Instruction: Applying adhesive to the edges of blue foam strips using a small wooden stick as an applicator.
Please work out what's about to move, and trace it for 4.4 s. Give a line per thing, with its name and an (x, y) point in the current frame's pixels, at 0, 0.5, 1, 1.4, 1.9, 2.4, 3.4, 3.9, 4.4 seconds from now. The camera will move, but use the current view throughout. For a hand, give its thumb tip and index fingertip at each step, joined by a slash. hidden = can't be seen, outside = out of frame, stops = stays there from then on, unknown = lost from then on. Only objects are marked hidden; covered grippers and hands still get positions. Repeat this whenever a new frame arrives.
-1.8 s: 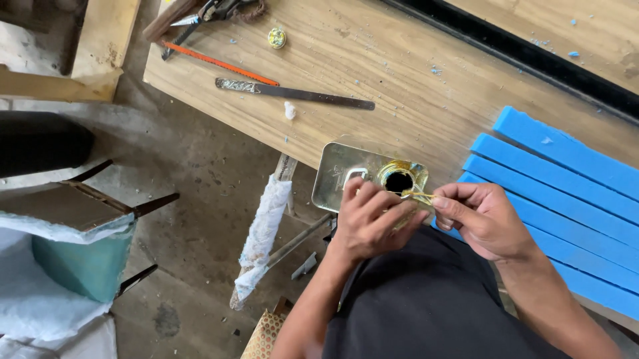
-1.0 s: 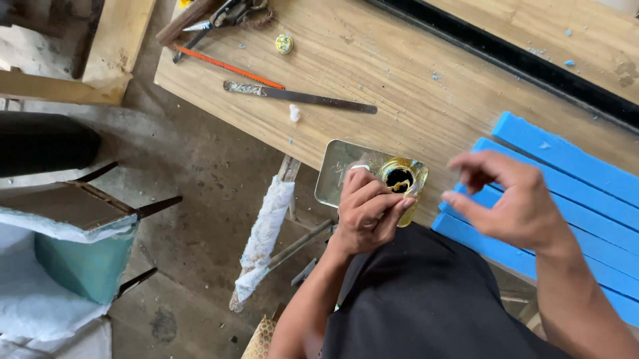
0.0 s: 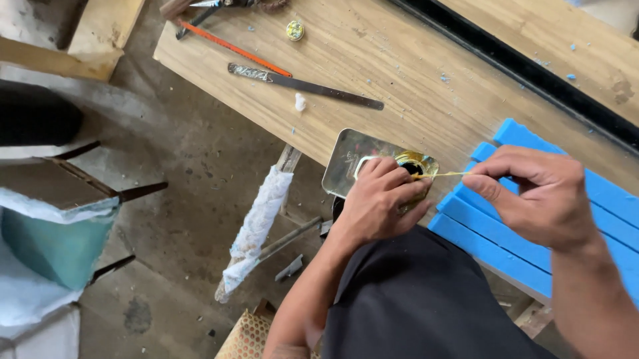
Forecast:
rectangular metal adhesive can: (377, 173) (379, 175) (377, 175) (377, 175) (377, 175) (380, 175) (373, 176) (361, 178) (365, 180)
yellow strand of dried glue: (435, 176) (437, 223) (382, 197) (361, 249) (464, 174) (550, 172) (398, 172) (399, 169) (409, 160)
left hand: (434, 201)/(428, 189) (429, 186)/(419, 173) (366, 196)/(386, 186) (377, 235)/(403, 236) (370, 202)/(377, 176) (401, 188)/(394, 173) (380, 189)/(375, 188) (381, 189)/(378, 180) (402, 240)/(377, 167)
right hand: (464, 180)/(473, 187) (458, 266)/(474, 259) (491, 166)/(489, 153) (419, 169)/(422, 168) (524, 168)/(517, 161) (517, 166)/(502, 183) (386, 187)/(384, 172) (386, 172)/(386, 173) (388, 169)/(394, 167)

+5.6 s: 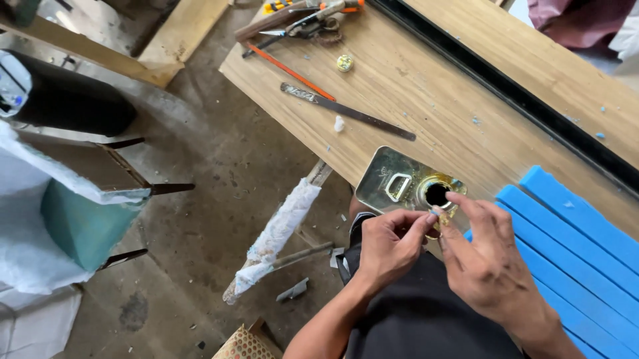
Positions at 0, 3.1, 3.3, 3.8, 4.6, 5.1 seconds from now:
left hand: (432, 216)/(436, 219) (244, 86)/(237, 76) (349, 163)/(338, 100) (400, 227)/(427, 140) (394, 225)/(422, 141) (425, 206)/(417, 208)
right hand: (443, 236)/(436, 216) (552, 255)/(570, 226) (467, 228)/(478, 215) (433, 216)/(432, 207) (435, 224)/(440, 230) (438, 225)/(439, 234)

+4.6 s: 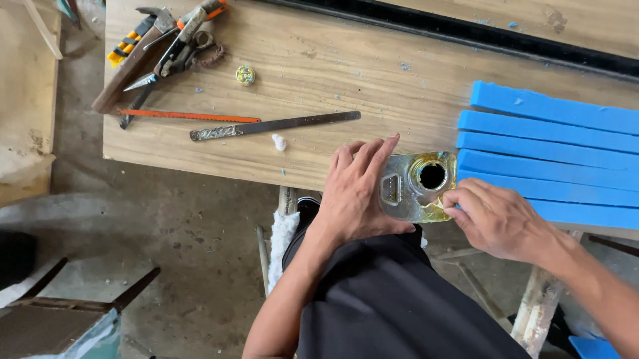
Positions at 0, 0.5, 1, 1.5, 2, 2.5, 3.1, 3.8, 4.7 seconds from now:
rectangular metal adhesive can: (407, 187) (403, 186) (404, 184) (411, 183) (405, 184) (408, 186) (409, 187) (412, 195) (402, 199)
yellow strand of dried glue: (435, 203) (443, 209) (447, 204) (449, 207) (451, 211) (453, 214) (451, 219) (448, 232) hidden
left hand: (412, 232)/(395, 138) (437, 203)/(429, 207) (439, 209)/(440, 207) (446, 213)/(448, 206) (450, 207)/(445, 206) (450, 225)/(450, 220) (458, 231)/(448, 208) (449, 245)/(440, 239) (447, 249)/(426, 236)
right hand: (449, 208)/(457, 211) (453, 207)/(456, 215) (453, 212)/(448, 193) (443, 205)/(441, 209) (454, 214)/(451, 210) (450, 223)/(441, 201) (462, 220)/(460, 216) (463, 227)/(455, 227) (441, 246)/(450, 247)

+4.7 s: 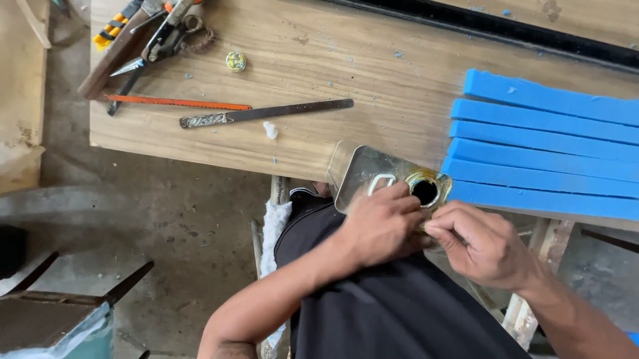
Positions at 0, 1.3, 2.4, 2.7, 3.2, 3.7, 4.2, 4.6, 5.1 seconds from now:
rectangular metal adhesive can: (391, 185) (393, 182) (395, 181) (397, 183) (401, 187) (398, 188) (400, 187) (402, 186) (408, 189)
yellow strand of dried glue: hidden (422, 231) (436, 235) (433, 243) (433, 231) (451, 237) (464, 253) (471, 246) (443, 230)
left hand: (436, 235)/(416, 223) (435, 243)/(415, 243) (443, 240)/(442, 230) (444, 247)/(445, 234) (441, 236)/(444, 233) (431, 249)/(441, 208) (439, 237)/(449, 228) (444, 235)/(435, 237) (452, 233)/(418, 244)
right hand: (428, 229)/(437, 231) (430, 237)/(418, 221) (456, 232)/(443, 204) (444, 226)/(439, 218) (427, 242)/(426, 223) (432, 229)/(428, 228) (444, 238)/(443, 233) (445, 238)/(446, 225) (432, 237)/(435, 224)

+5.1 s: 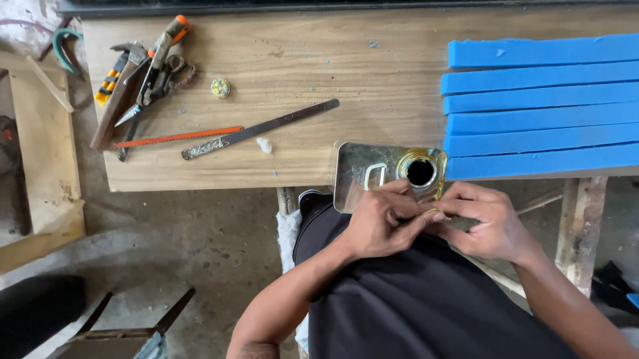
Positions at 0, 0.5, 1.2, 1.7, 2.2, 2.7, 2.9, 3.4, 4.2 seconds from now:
yellow strand of dried glue: (435, 212) (446, 215) (446, 218) (439, 208) (444, 208) (447, 222) (448, 222) (451, 223) (448, 214)
left hand: (439, 215)/(410, 231) (435, 230)/(445, 195) (439, 219)/(443, 213) (435, 210)/(443, 200) (442, 229)/(445, 197) (440, 208)/(444, 210) (441, 215)/(450, 206) (452, 223)/(455, 216) (441, 205)/(445, 183)
right hand: (429, 222)/(429, 208) (441, 216)/(441, 216) (449, 235)/(442, 191) (443, 213)/(435, 205) (451, 212)/(446, 207) (453, 222)/(451, 214) (474, 222)/(472, 197) (445, 213)/(445, 200) (460, 206)/(461, 205)

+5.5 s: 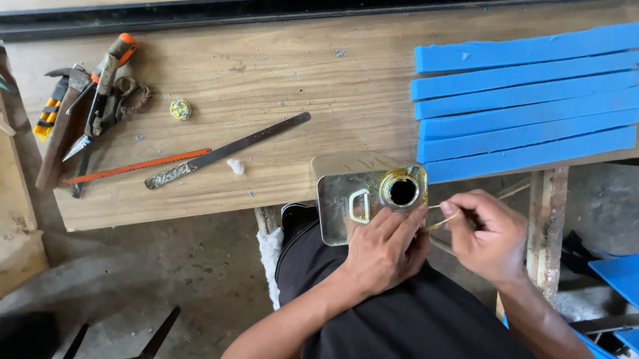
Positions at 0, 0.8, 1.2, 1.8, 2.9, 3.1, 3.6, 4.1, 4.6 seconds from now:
yellow strand of dried glue: (439, 223) (435, 243) (440, 221) hidden hidden hidden (438, 198) (597, 300) hidden
left hand: (421, 226)/(426, 207) (426, 244)/(437, 226) (426, 219)/(430, 193) (456, 285)/(429, 266) (423, 233)/(423, 237) (420, 231)/(419, 239) (447, 232)/(425, 227) (444, 222)/(420, 232) (435, 251)/(434, 242)
right hand: (446, 204)/(448, 207) (421, 208)/(426, 204) (453, 207)/(447, 212) (440, 203)/(448, 214) (426, 190)/(449, 206) (429, 188)/(446, 207) (452, 203)/(464, 231) (551, 283)/(536, 273) (483, 209)/(472, 196)

